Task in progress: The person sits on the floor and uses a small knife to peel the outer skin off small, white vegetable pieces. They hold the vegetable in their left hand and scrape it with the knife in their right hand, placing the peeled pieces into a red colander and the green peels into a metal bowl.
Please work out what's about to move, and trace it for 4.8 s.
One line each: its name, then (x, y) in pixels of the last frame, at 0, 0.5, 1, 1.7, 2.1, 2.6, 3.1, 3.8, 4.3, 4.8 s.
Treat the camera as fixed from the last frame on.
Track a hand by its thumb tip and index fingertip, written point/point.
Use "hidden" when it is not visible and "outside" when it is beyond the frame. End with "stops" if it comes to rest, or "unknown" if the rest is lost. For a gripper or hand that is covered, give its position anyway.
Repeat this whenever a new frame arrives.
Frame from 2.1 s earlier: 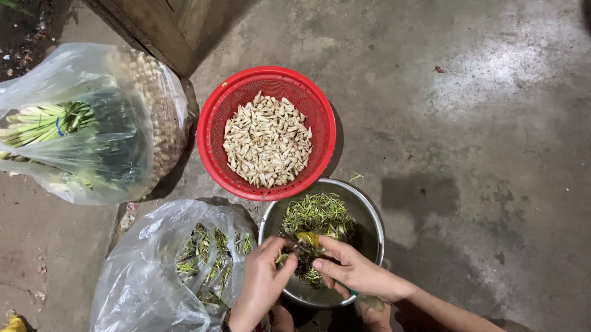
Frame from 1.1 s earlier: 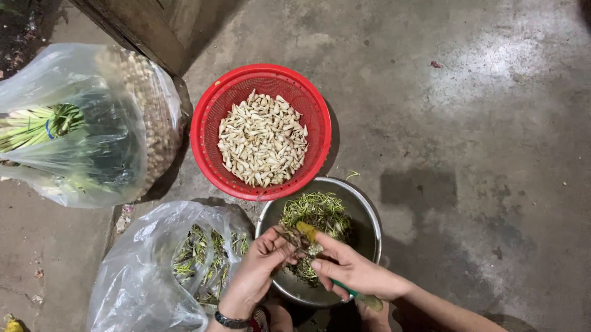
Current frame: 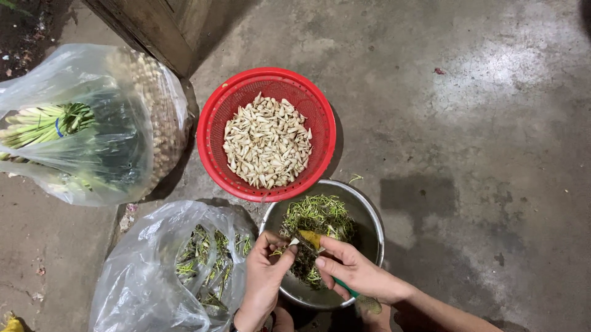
small knife with green handle: (338, 280) (339, 280) (339, 279) (338, 280) (340, 278) (343, 276) (340, 282) (351, 260) (345, 266) (339, 275)
small bunch of white bulbs with stems: (288, 244) (289, 246) (291, 245) (291, 244) (290, 247) (283, 242) (284, 248) (261, 179) (267, 208) (295, 229)
left hand: (293, 252)/(288, 250) (295, 254)/(288, 253) (295, 253)/(289, 242) (289, 250)/(295, 248) (290, 255)/(291, 246) (280, 246)/(279, 240) (293, 252)/(294, 245) (270, 182)/(265, 168) (270, 209)/(277, 198) (285, 232)/(303, 233)
right hand: (319, 263)/(320, 265) (318, 261)/(302, 244) (317, 258)/(306, 249) (314, 269)/(302, 233) (320, 257)/(324, 268) (322, 256)/(310, 228) (318, 265)/(304, 252) (336, 234)/(330, 233) (328, 243)/(317, 218) (321, 256)/(305, 247)

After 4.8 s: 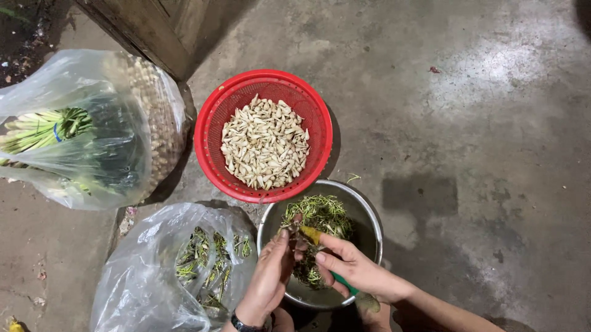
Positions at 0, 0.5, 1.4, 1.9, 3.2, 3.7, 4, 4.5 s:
small knife with green handle: (337, 277) (348, 264) (358, 258) (374, 260) (359, 280) (355, 286) (350, 281) (350, 283)
small bunch of white bulbs with stems: (293, 231) (298, 227) hidden hidden (302, 233) (298, 248) (297, 253) (300, 259)
left hand: (283, 234)/(301, 235) (305, 233)/(306, 220) (316, 232)/(312, 231) (332, 236)/(328, 233) (311, 243)/(311, 228) (307, 256)/(307, 253) (305, 262)/(305, 258) (306, 267)/(310, 262)
right hand: (318, 257)/(303, 248) (334, 244)/(319, 218) (352, 239)/(336, 224) (364, 233)/(346, 224) (343, 259)/(324, 231) (335, 270)/(315, 240) (335, 273)/(314, 251) (336, 277)/(314, 255)

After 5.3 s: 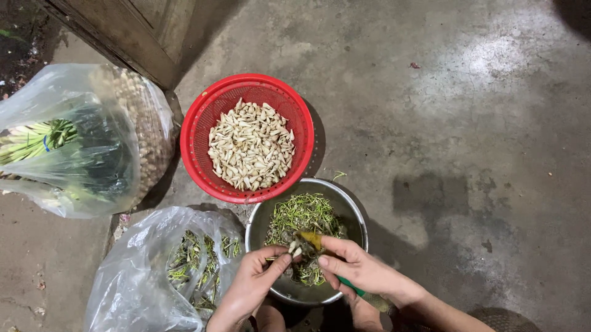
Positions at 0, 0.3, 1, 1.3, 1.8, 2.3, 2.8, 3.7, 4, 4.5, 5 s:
small knife with green handle: (340, 279) (336, 283) (334, 273) (326, 261) (335, 277) (334, 280) (342, 264) (329, 275) stops
small bunch of white bulbs with stems: (292, 250) (292, 249) (304, 261) (300, 246) (294, 244) (292, 251) (244, 184) (278, 233) (281, 241) (288, 247) (287, 243)
left hand: (288, 260)/(297, 256) (286, 262)/(292, 262) (302, 268)/(298, 265) (298, 260)/(300, 244) (292, 247)/(294, 241) (293, 258)/(299, 254) (247, 186)/(252, 188) (273, 237)/(279, 230) (279, 245)/(281, 236) (289, 257)/(289, 245) (284, 246)/(287, 237)
right hand: (321, 262)/(304, 250) (313, 270)/(298, 232) (307, 251)/(299, 225) (309, 241)/(301, 216) (316, 261)/(302, 231) (314, 266)/(298, 249) (327, 239)/(321, 212) (311, 254)/(300, 242) (307, 260)/(291, 245) (308, 256)/(293, 241) (311, 262)/(299, 236)

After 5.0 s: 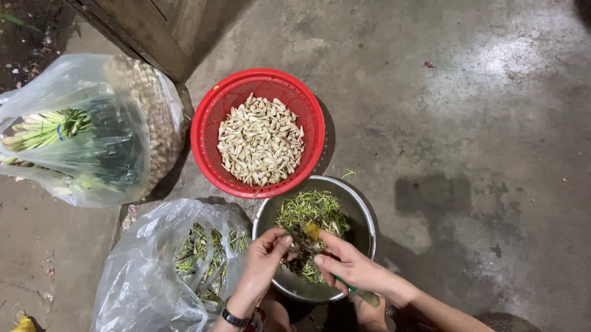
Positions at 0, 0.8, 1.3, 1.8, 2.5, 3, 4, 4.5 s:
small knife with green handle: (336, 276) (351, 261) (341, 265) (325, 273) (315, 279) (317, 281) stops
small white bulb with stem: hidden hidden (202, 239) (221, 242) (267, 248) (269, 248) (276, 245) (278, 245)
left hand: (290, 241)/(293, 233) (285, 218)/(290, 209) (203, 243)/(205, 239) (221, 248)/(223, 238) (271, 254)/(269, 242) (262, 253)/(264, 248) (270, 255)/(268, 251) (272, 256)/(271, 251)
right hand: (317, 259)/(306, 233) (336, 236)/(329, 229) (325, 245)/(314, 226) (304, 257)/(293, 235) (296, 265)/(288, 262) (297, 266)/(282, 249) (302, 262)/(288, 252) (301, 263)/(286, 244)

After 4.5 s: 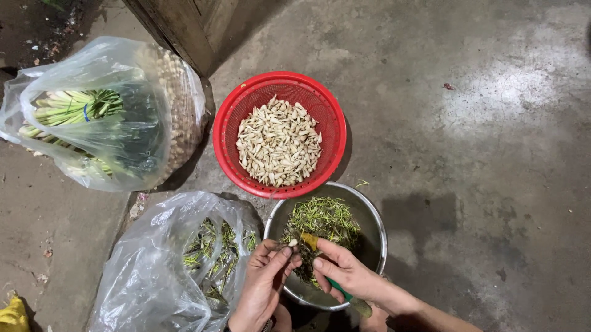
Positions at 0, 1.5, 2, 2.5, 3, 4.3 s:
small knife with green handle: (332, 280) (328, 278) (334, 273) (370, 271) (364, 259) (340, 290)
small white bulb with stem: (291, 243) (278, 243) (291, 251) (209, 206) hidden hidden
small white bulb with stem: hidden hidden hidden hidden (223, 233) (295, 251)
left hand: (284, 253)/(282, 249) (281, 248)/(281, 240) (296, 257)/(293, 254) (213, 214)/(215, 208) (223, 239)/(222, 234) (289, 260)/(288, 245)
right hand: (315, 262)/(300, 243) (312, 272)/(299, 261) (321, 267)/(311, 245) (349, 246)/(341, 238) (346, 240)/(341, 221) (323, 271)/(307, 260)

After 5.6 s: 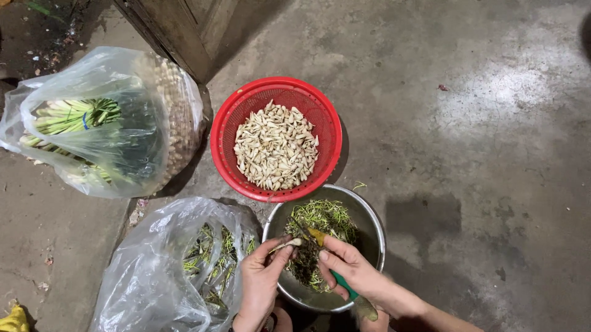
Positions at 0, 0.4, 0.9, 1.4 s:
right hand: (322, 254)/(306, 238) (315, 262)/(301, 238) (316, 258)/(309, 264) (316, 267)/(306, 246)

